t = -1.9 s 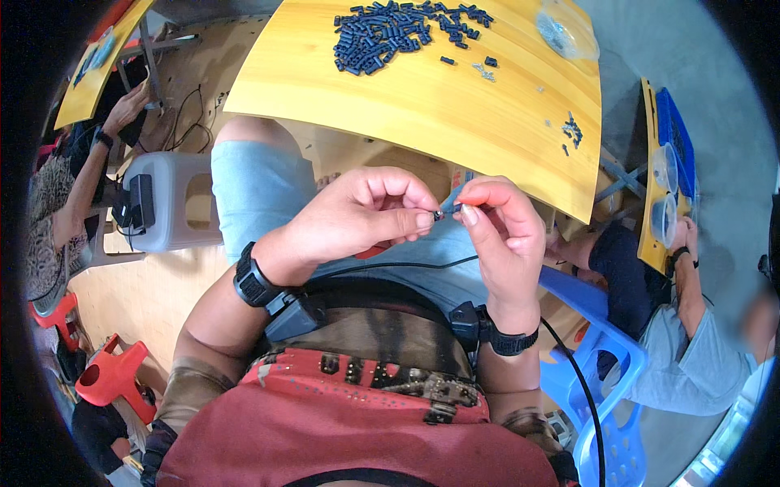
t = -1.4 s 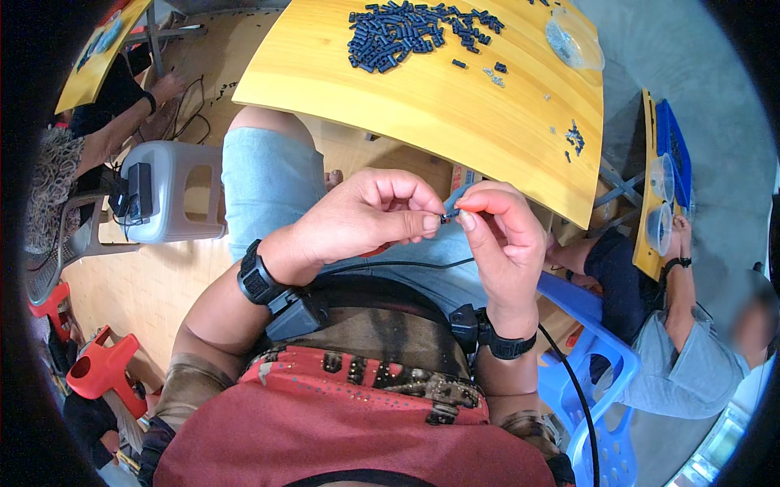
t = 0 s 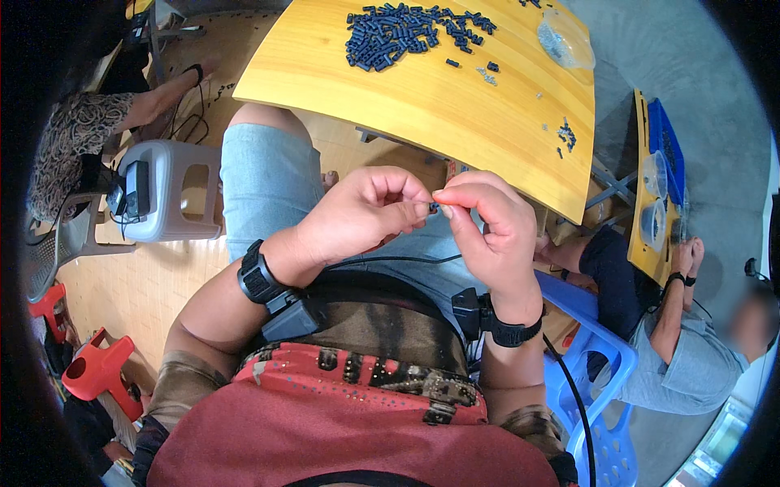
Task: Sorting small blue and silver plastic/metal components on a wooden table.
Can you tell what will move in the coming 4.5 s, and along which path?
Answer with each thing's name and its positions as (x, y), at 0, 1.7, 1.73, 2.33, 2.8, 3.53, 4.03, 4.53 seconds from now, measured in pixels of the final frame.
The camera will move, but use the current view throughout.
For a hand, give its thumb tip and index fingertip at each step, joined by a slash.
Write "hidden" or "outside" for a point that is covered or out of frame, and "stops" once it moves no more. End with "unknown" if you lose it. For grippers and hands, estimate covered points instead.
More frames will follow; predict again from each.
small dark blue plastic sleeve: (433, 208) (420, 195) (418, 194) (426, 191) (421, 186) (411, 162) (419, 155) (420, 154)
left hand: (425, 209)/(425, 213) (414, 203)/(419, 202) (413, 202)/(418, 201) (416, 203)/(421, 200) (410, 195)/(414, 193) (402, 173)/(408, 173) (411, 161)/(419, 167) (411, 161)/(423, 166)
right hand: (452, 210)/(444, 199) (426, 198)/(429, 187) (426, 197)/(430, 186) (437, 188)/(438, 172) (429, 186)/(429, 176) (410, 183)/(415, 154) (420, 177)/(429, 154) (422, 174)/(430, 165)

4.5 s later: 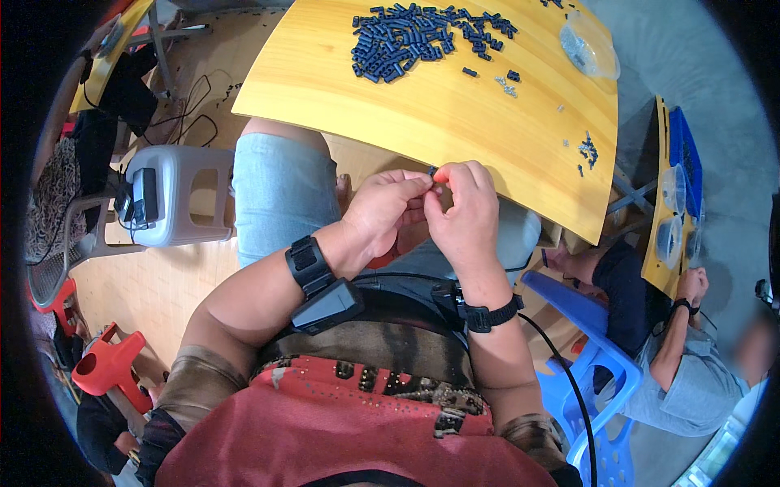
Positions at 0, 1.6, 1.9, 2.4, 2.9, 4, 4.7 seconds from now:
small dark blue plastic sleeve: (433, 173) hidden (448, 183) hidden hidden hidden hidden
left hand: (423, 179)/(436, 184) (427, 178)/(439, 186) (436, 177)/(449, 187) (415, 191)/(425, 196) (413, 194)/(422, 195) (369, 179)/(379, 178) (377, 186)/(386, 187)
right hand: (435, 195)/(443, 186) (444, 186)/(446, 160) (440, 196)/(445, 173) (575, 248)/(576, 247) (569, 241)/(572, 241) (466, 216)/(477, 210) (468, 228)/(476, 219)

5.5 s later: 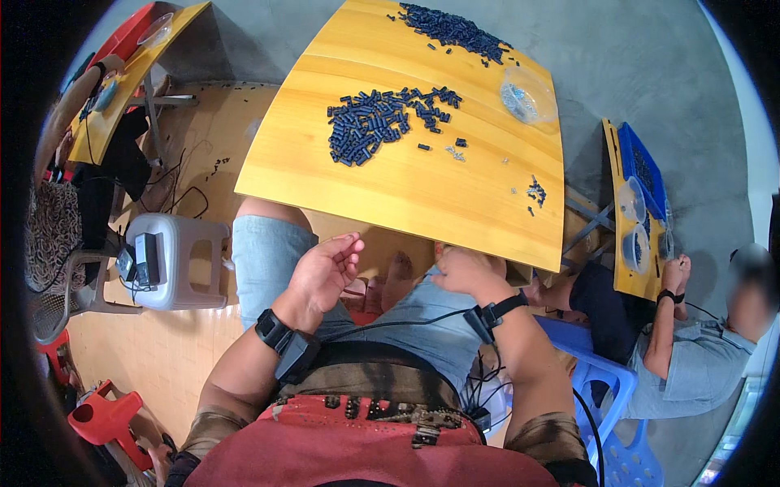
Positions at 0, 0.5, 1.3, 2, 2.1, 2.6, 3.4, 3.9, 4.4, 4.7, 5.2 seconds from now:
small dark blue plastic sleeve: (424, 147) (424, 147) (424, 147) (424, 147) (424, 147) (429, 149) (417, 183) (421, 190) (415, 184) (412, 184) (417, 193)
left hand: (346, 240)/(354, 239) (364, 217)/(374, 218) (383, 172)/(392, 173) (380, 176)/(389, 177) (380, 177)/(389, 178) (383, 178)/(393, 180) (406, 193)/(408, 181) (413, 204)/(412, 190) (404, 194)/(407, 180) (406, 196)/(408, 175) (414, 208)/(418, 185)
right hand: (436, 289)/(447, 280) (436, 284)/(449, 275) (434, 286)/(440, 271) (440, 171)/(441, 165) (432, 162)/(433, 157) (430, 157)/(432, 156) (424, 198)/(425, 190) (428, 201)/(427, 192) (419, 201)/(422, 195) (419, 203)/(420, 193) (426, 212)/(416, 189)

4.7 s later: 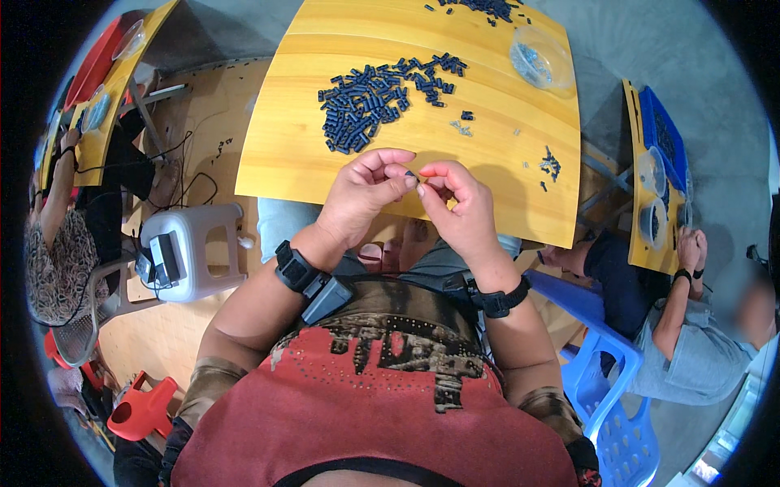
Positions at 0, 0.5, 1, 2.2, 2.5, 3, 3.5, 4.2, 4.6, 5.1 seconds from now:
small dark blue plastic sleeve: (412, 175) (418, 186) (423, 190) (406, 159) stops
left hand: (408, 184)/(410, 160) (417, 196)/(421, 169) (416, 198)/(418, 183) (400, 168)/(403, 165) stops
right hand: (423, 190)/(423, 179) (430, 200)/(418, 178) (424, 206)/(422, 186) (472, 139)/(474, 138) (475, 140)/(477, 140) (493, 144)/(494, 142) (486, 147)/(488, 144) (486, 150)/(488, 148) (466, 141)/(468, 139) (469, 142)/(473, 142)

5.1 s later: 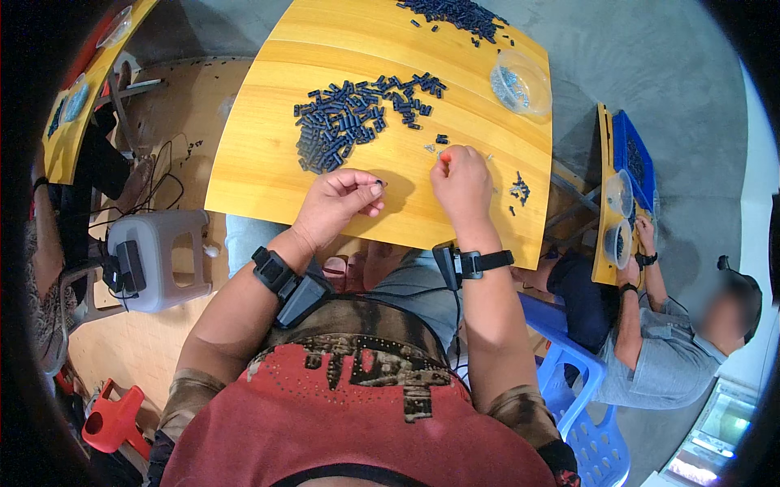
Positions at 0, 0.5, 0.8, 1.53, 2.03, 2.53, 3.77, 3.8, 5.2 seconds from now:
small dark blue plastic sleeve: (380, 183) (379, 183) (381, 182) (379, 183) (378, 182) (377, 181) (381, 181) (382, 180) (391, 221)
tiny silver metal clip: hidden hidden hidden hidden hidden hidden (428, 141) (428, 141) (398, 222)
right hand: (443, 165)/(447, 165) (442, 166)/(446, 163) (438, 168)/(442, 167) (453, 191)/(475, 167) (420, 194)/(454, 155) (413, 193)/(445, 150) (434, 149)/(435, 146) (434, 149)/(436, 146) (403, 227)/(403, 222)

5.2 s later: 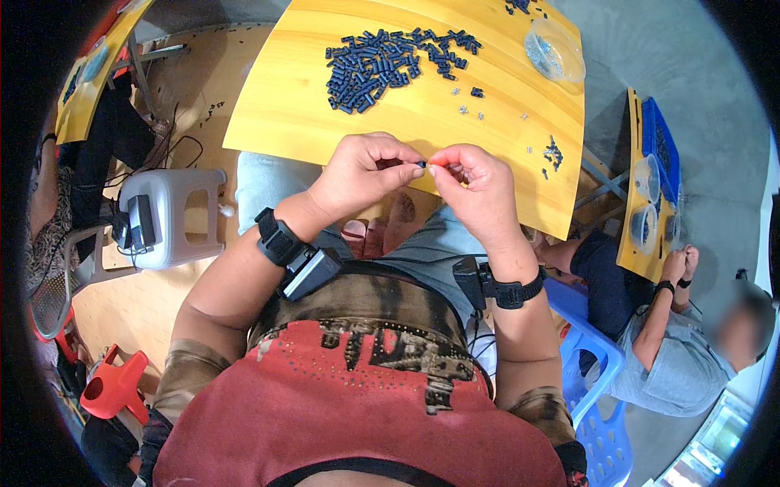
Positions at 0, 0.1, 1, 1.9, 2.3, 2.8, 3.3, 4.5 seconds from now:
left hand: (414, 174)/(416, 167) (415, 175)/(416, 167) (416, 181)/(416, 172) (408, 162)/(415, 166) (405, 163)/(416, 165) (402, 163)/(409, 165) (402, 157)/(407, 158) (401, 149)/(402, 154)
right hand: (434, 172)/(434, 166) (434, 172)/(434, 167) (432, 176)/(431, 172) (426, 179)/(427, 159) (414, 179)/(421, 159) (410, 175)/(416, 162) (406, 169)/(415, 152) (433, 114)/(439, 110)

